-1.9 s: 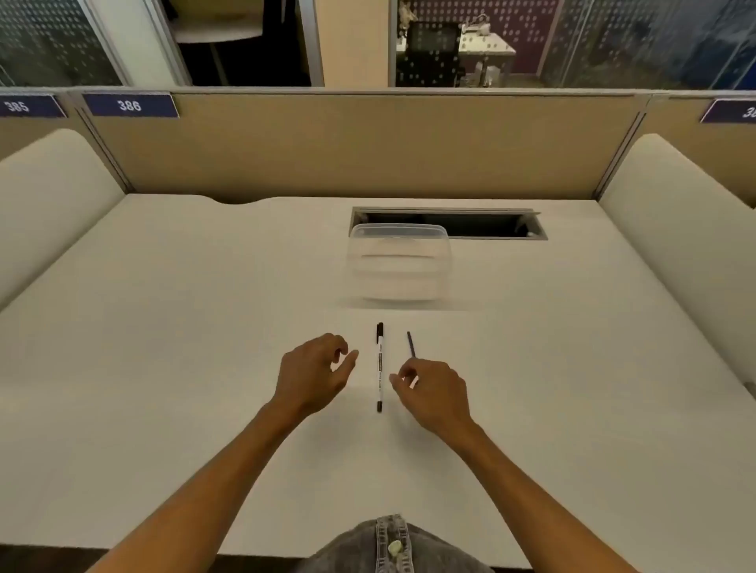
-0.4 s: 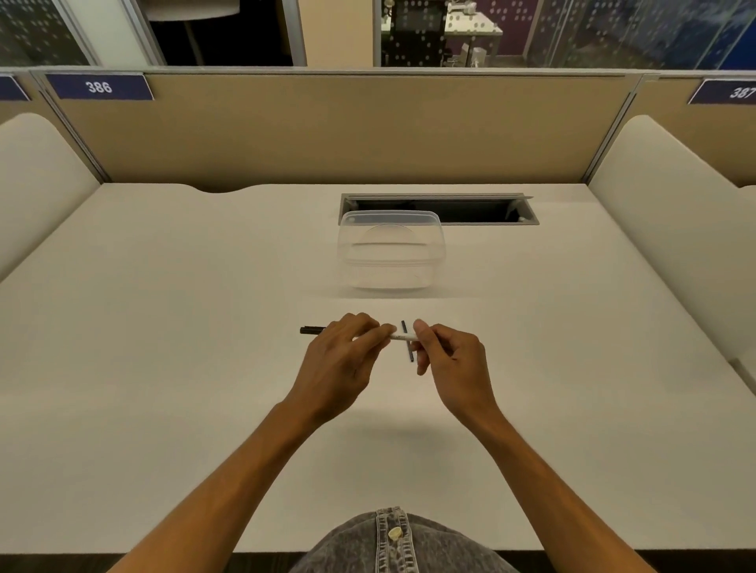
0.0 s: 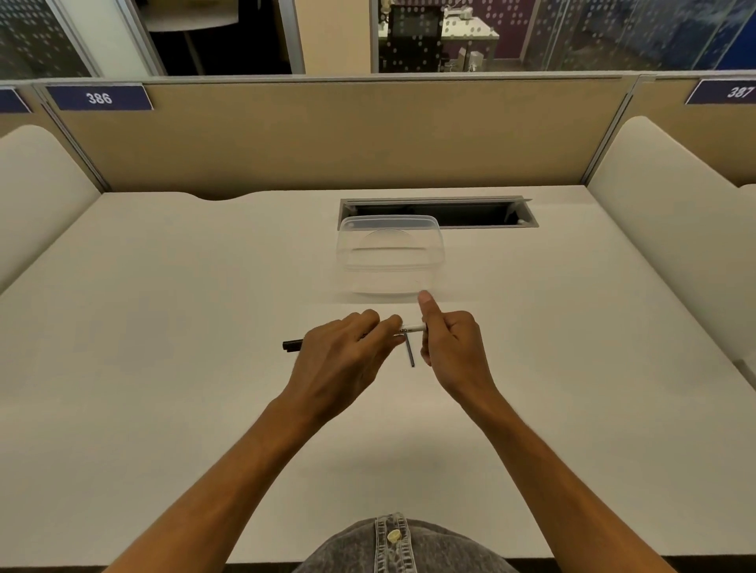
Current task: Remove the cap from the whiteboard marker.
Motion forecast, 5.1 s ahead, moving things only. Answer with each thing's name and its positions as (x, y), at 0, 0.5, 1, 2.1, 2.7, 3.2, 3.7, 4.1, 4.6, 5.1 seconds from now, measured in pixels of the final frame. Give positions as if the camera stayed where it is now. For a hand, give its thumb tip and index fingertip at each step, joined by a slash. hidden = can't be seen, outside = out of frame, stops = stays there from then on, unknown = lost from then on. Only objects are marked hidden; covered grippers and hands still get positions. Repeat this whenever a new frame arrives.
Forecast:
white whiteboard marker barrel: (364, 337) (360, 320) (359, 297) (346, 255) (359, 271) (345, 226) (387, 241) (370, 226) (378, 219) (388, 222)
left hand: (394, 344)/(391, 324) (409, 315)/(411, 319) (402, 302)/(406, 293) (393, 267)/(393, 252) (407, 262)/(412, 285) (390, 246)/(396, 226) (468, 213)/(460, 257) (454, 244)/(450, 244) (472, 217)/(455, 233) (484, 235)/(478, 235)
right hand: (423, 293)/(425, 347) (433, 272)/(424, 328) (436, 248)/(433, 305) (430, 216)/(439, 279) (428, 220)/(439, 280) (441, 185)/(454, 254) (496, 171)/(498, 236) (490, 151)/(496, 248) (504, 139)/(514, 250) (536, 127)/(526, 237)

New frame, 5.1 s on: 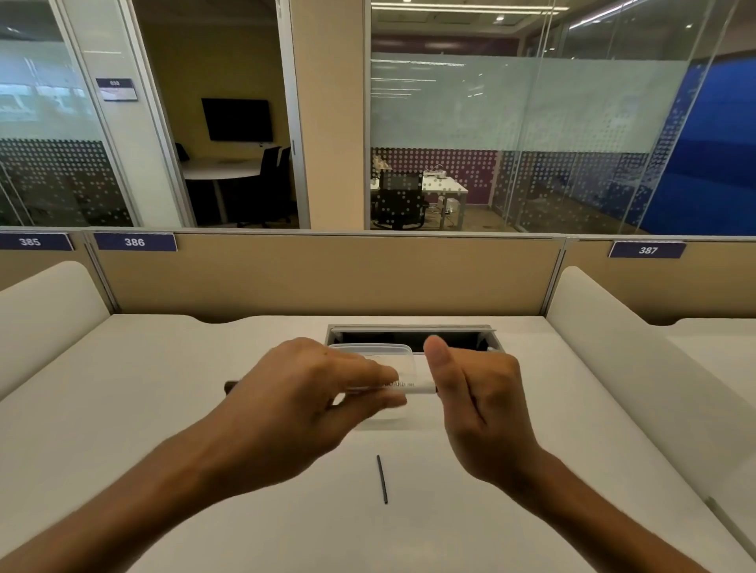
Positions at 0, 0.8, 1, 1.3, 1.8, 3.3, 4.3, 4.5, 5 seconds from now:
white whiteboard marker barrel: (340, 388) (347, 414) (337, 386) (324, 363) (348, 390) (338, 348) (333, 355) (331, 362) (304, 348)
left hand: (399, 405)/(403, 398) (388, 415)/(399, 434) (394, 395)/(400, 391) (367, 381)/(367, 363) (396, 393)/(397, 407) (383, 360)/(394, 345) (387, 356)/(405, 366) (380, 361)/(402, 371) (371, 346)/(378, 342)
right hand: (429, 335)/(439, 399) (423, 367)/(434, 398) (427, 334)/(437, 396) (402, 336)/(431, 385) (425, 342)/(430, 381) (404, 321)/(415, 373) (400, 316)/(401, 369) (391, 323)/(395, 369) (390, 334)/(383, 352)

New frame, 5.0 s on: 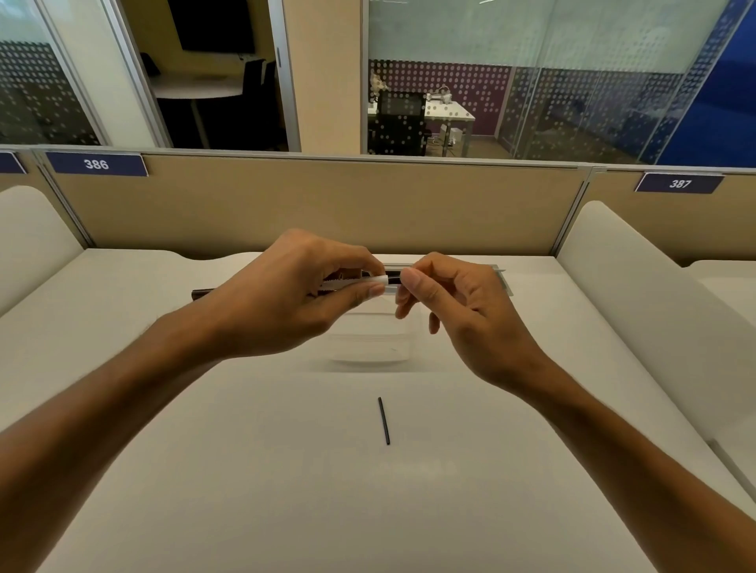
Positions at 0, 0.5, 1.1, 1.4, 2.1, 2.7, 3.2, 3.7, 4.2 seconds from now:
short black marker end cap: (396, 280) (399, 285) (403, 285) (401, 286) (405, 288) (407, 289) (408, 290) (408, 293) (401, 296)
left hand: (383, 286)/(391, 281) (387, 292)/(388, 284) (383, 288)/(383, 283) (383, 292)/(384, 287) (388, 294)/(386, 292) (390, 296)/(387, 293) (387, 297)/(386, 292) (387, 300)/(387, 294) (387, 303)/(385, 295)
right hand: (407, 271)/(396, 294) (412, 267)/(400, 312) (421, 256)/(408, 307) (414, 270)/(400, 299) (413, 279)/(404, 301) (414, 271)/(404, 307) (412, 270)/(400, 305) (415, 265)/(401, 301) (404, 286)/(394, 302)

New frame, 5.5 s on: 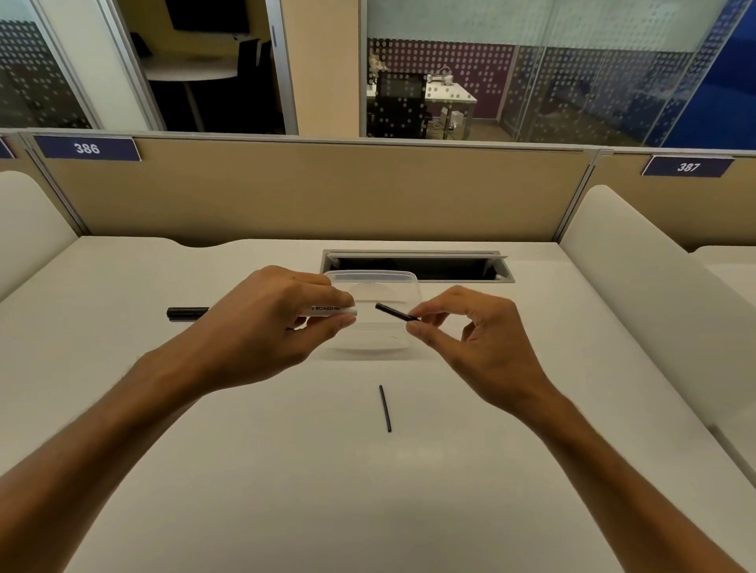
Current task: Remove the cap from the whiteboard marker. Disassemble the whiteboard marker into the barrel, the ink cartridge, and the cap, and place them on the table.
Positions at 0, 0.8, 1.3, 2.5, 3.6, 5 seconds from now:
white whiteboard marker barrel: (267, 312) (261, 356) (249, 361) (295, 382) (317, 429) (323, 353)
short black marker end cap: (396, 312) (353, 404) (346, 409) stops
left hand: (355, 317)/(358, 315) (338, 351)/(346, 342) (324, 360)/(332, 348) (296, 379)/(307, 365) (267, 468)/(254, 425) (268, 469)/(254, 426)
right hand: (408, 327)/(409, 320) (352, 404)/(360, 403) (344, 392)/(356, 387) (329, 387)/(331, 378) (313, 441)/(318, 434) (312, 381)/(319, 379)

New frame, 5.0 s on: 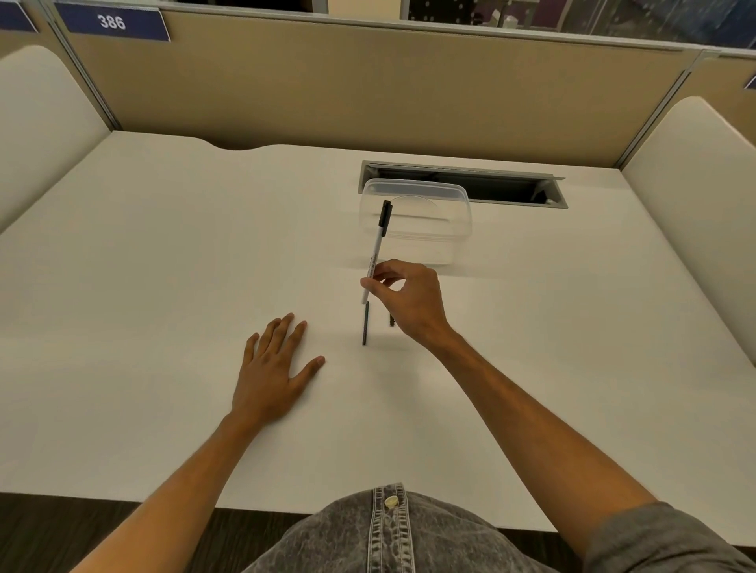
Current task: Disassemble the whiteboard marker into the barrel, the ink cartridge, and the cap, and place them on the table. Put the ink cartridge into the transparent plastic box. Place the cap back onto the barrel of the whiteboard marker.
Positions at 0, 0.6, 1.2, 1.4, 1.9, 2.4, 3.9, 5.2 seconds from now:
white whiteboard marker barrel: (376, 252) (367, 307) (337, 349) (322, 340) (315, 341) (325, 319) (328, 305) (342, 308)
thin dark blue ink cartridge: (366, 323) (366, 323) (366, 323) (366, 323) (368, 306) (403, 204) (407, 252) (407, 252)
thin dark blue ink cartridge: (424, 311) (424, 311) (424, 311) (424, 311) (424, 311) (424, 311) (425, 295) (416, 304)
left hand: (317, 357)/(301, 321) (336, 347)/(315, 305) (326, 355)/(339, 346) (313, 344)/(324, 338) (308, 346)/(318, 339) (325, 320)/(331, 318) (334, 309)/(337, 309) (347, 312)/(350, 311)
right hand: (364, 278)/(370, 277) (380, 335)/(386, 334) (374, 332)/(373, 337) (379, 322)/(381, 329) (374, 316)/(379, 326) (414, 205)/(417, 207) (434, 307)/(432, 309) (416, 301)/(413, 299)

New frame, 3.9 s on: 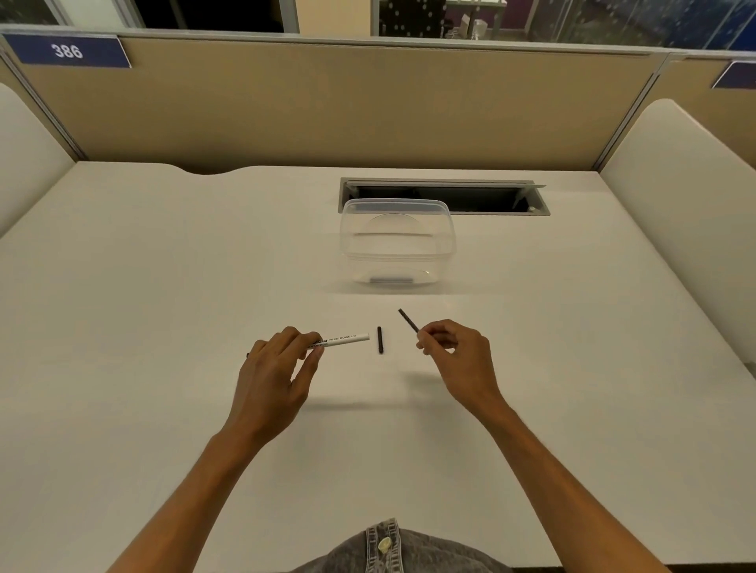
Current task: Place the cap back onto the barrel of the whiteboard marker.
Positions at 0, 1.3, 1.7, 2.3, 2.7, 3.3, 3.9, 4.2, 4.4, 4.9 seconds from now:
white whiteboard marker barrel: (311, 345) (325, 348) (327, 351) (324, 350) (318, 350) (310, 338) (322, 330) (323, 329) (327, 331) (329, 338)
short black marker end cap: (380, 340) (380, 340) (380, 340) (380, 340) (380, 340) (383, 332) (401, 321) (401, 323) (403, 325) (402, 332)
thin dark blue ink cartridge: (412, 324) (403, 339) (390, 328) hidden hidden hidden hidden hidden hidden hidden
left hand: (317, 350)/(320, 348) (331, 353)/(335, 350) (333, 352)/(337, 349) (328, 352)/(331, 347) (323, 352)/(327, 349) (317, 340)/(320, 338) (330, 332)/(335, 328) (331, 332)/(336, 328) (334, 335)/(339, 330) (344, 335)/(342, 341)
right hand: (423, 336)/(421, 338) (403, 336)/(399, 334) (402, 323)/(405, 315) (396, 321)/(385, 330) (376, 342)/(388, 344) (396, 340)/(398, 337) (418, 326)/(417, 322) (418, 327)/(417, 323) (419, 328)/(417, 320) (409, 334)/(403, 322)

